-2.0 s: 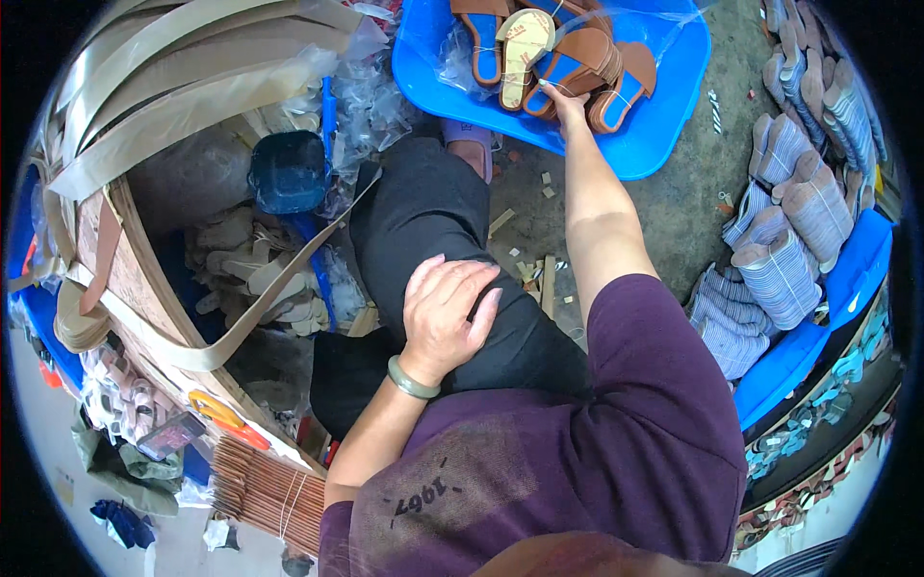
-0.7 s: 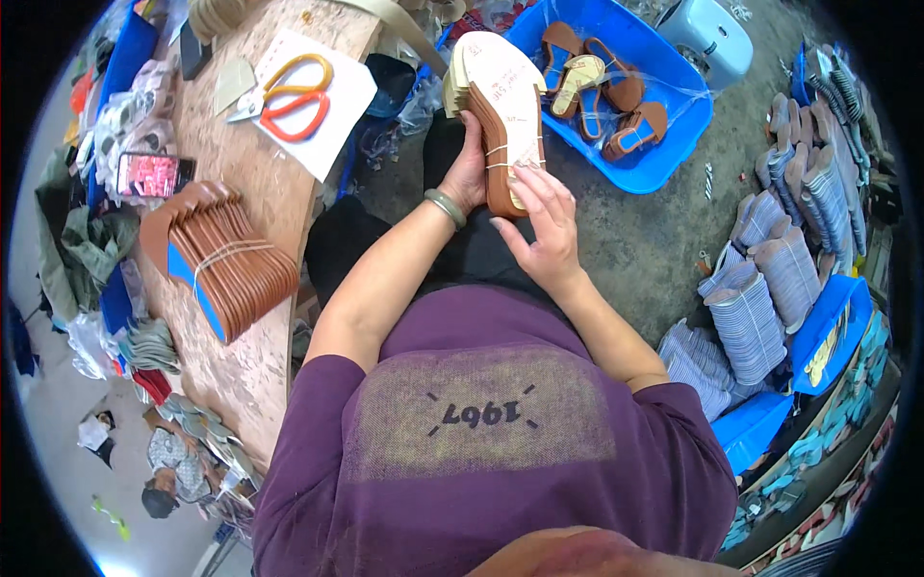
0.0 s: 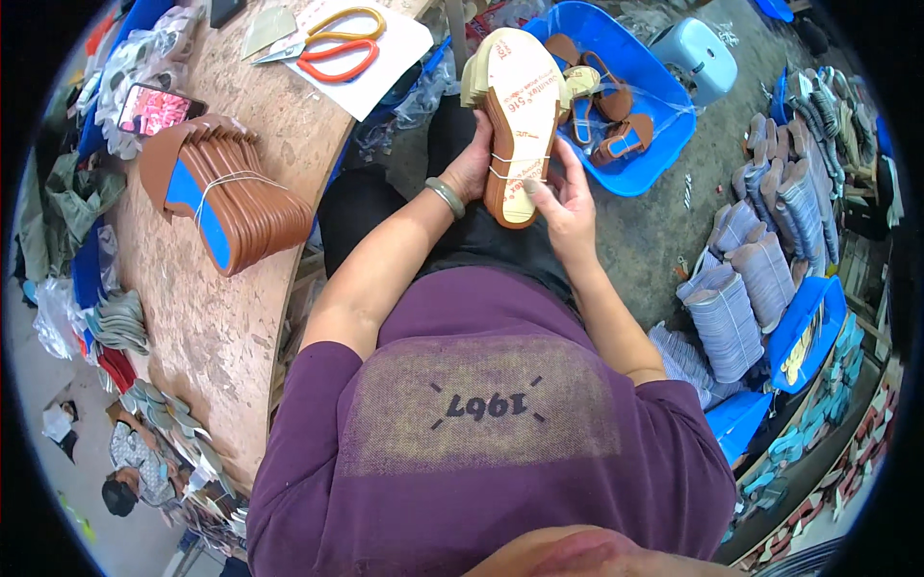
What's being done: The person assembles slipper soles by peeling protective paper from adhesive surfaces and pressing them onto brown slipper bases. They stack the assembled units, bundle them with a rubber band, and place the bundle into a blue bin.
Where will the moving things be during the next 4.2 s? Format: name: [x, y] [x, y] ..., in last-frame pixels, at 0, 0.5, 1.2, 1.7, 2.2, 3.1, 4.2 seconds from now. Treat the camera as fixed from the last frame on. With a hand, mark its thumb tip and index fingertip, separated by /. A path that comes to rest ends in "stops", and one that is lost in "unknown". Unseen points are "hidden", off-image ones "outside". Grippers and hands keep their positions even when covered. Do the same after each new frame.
bundle of brown soles with cream paper backing: [515, 127] [530, 133] [539, 129] [525, 119] [336, 72] [278, 115] [278, 115]
left hand: [467, 107]/[533, 119] [492, 114]/[537, 128] [500, 110]/[545, 124] [481, 111]/[535, 111] [485, 109]/[532, 111] [532, 156]/[538, 144] [542, 122]/[548, 111]
right hand: [528, 183]/[552, 143] [542, 201]/[560, 156] [550, 199]/[566, 155] [548, 198]/[560, 153] [387, 135]/[387, 75] [575, 124]/[597, 123] [611, 165]/[633, 169]

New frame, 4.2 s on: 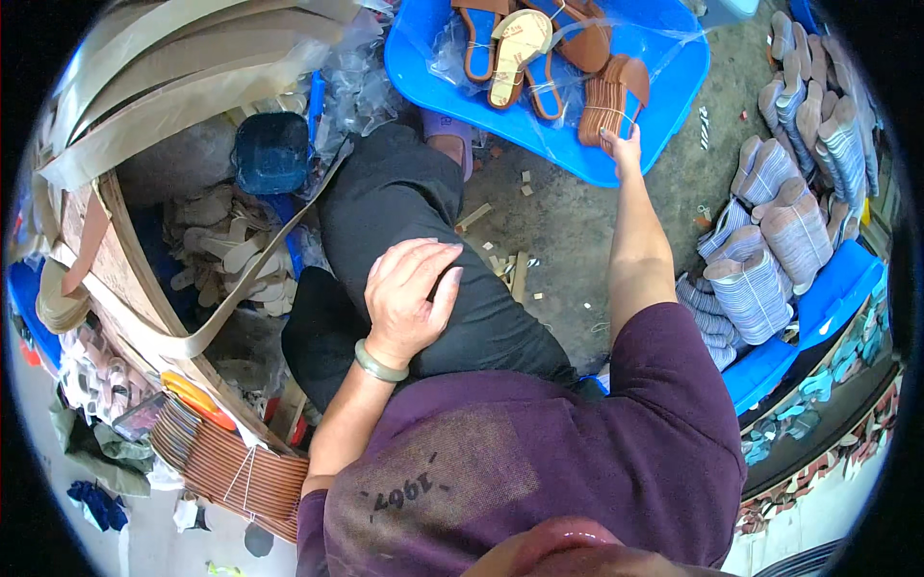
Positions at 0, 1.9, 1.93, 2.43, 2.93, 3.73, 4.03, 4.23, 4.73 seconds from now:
bundle of brown soles with cream paper backing: [517, 55] [516, 49] [516, 49] [529, 49] [506, 73] [399, 287] [419, 297] [407, 300] [404, 334]
clear plastic strip: [635, 29] [635, 29] [635, 29] [635, 29] [612, 68] [581, 274] [589, 246] [707, 228] hidden
left hand: [455, 270]/[458, 252] [456, 281]/[462, 266] [455, 281]/[461, 266] [450, 279]/[454, 265] [448, 280]/[452, 266] [419, 291]/[425, 233] [350, 309]/[406, 233] [320, 312]/[390, 245] [328, 312]/[401, 253]
right hand: [596, 128]/[627, 119] [486, 85]/[536, 76] [483, 85]/[534, 78] [508, 70]/[536, 71] [517, 123]/[549, 92] [456, 321]/[470, 271] [703, 274]/[692, 242] [707, 276]/[715, 277] [446, 378]/[456, 318]

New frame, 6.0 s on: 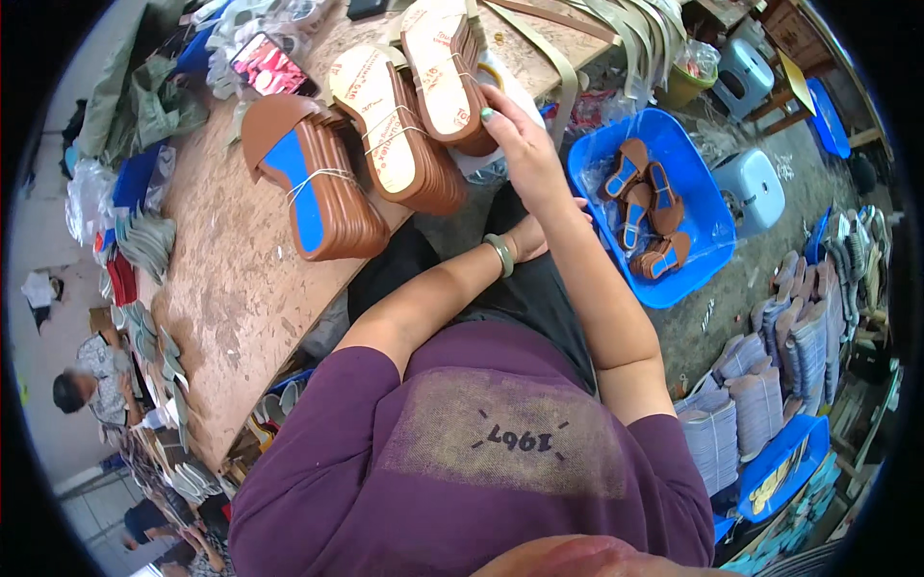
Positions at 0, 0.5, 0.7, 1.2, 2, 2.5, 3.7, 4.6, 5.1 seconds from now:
bundle of brown slippers with blue top insole: [313, 180] [313, 180] [313, 180] [313, 180] [313, 180] [313, 180] [313, 180] [294, 188] [311, 199]
bundle of brown soles with cream paper backing: [396, 133] [396, 133] [396, 133] [396, 133] [396, 133] [396, 133] [396, 133] [420, 184] [442, 241]
bundle of brown soles with cream paper backing: [448, 75] [444, 79] [444, 79] [444, 79] [444, 79] [444, 79] [458, 63] [375, 84] [390, 129]
left hand: [563, 194]/[587, 203] [569, 250]/[577, 235] [584, 241]/[591, 227] [595, 208]/[599, 199] [590, 200]/[593, 192] [580, 211]/[579, 207] [285, 289]/[301, 269] [284, 194]/[320, 155] [337, 251]/[368, 193]
right hand: [488, 114]/[481, 89] [588, 196]/[588, 177] [597, 214]/[605, 209] [610, 246]/[622, 248] [601, 248]/[606, 246] [597, 227]/[604, 220] [464, 83]/[485, 57] [418, 92]/[413, 92] [457, 144]/[452, 92]

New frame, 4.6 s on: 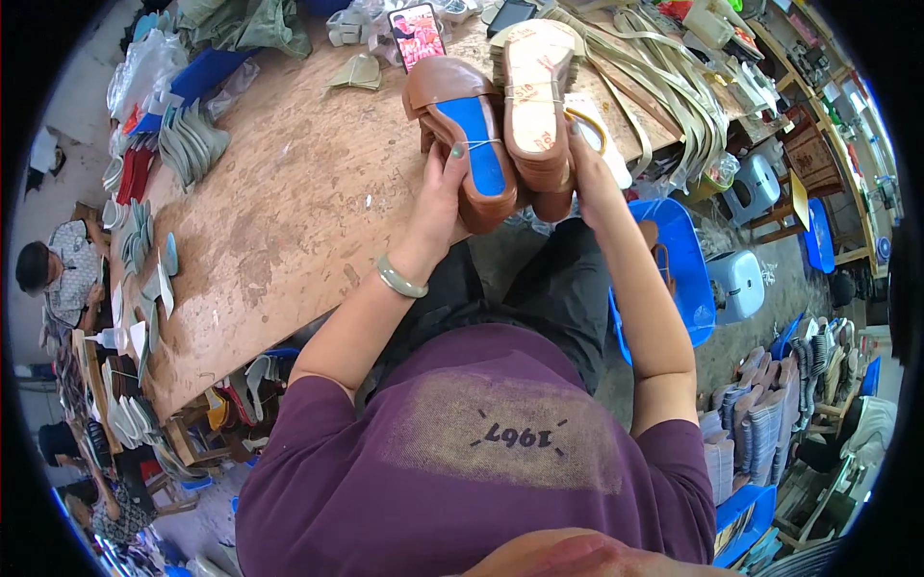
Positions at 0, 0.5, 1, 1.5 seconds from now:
bundle of brown slippers with blue top insole: [462, 141] [494, 156] [669, 262] [683, 276]
bundle of brown soles with cream paper backing: [549, 190] [589, 231] [704, 265] [689, 297]
bundle of brown soles with cream paper backing: [537, 101] [566, 139] [707, 312] [694, 323]
left hand: [454, 141]/[475, 130] [494, 207]/[514, 177] [656, 305]/[649, 254] [668, 300]/[666, 268]
right hand: [574, 124]/[552, 120] [617, 172]/[606, 136] [689, 336]/[685, 312] [673, 332]/[670, 322]

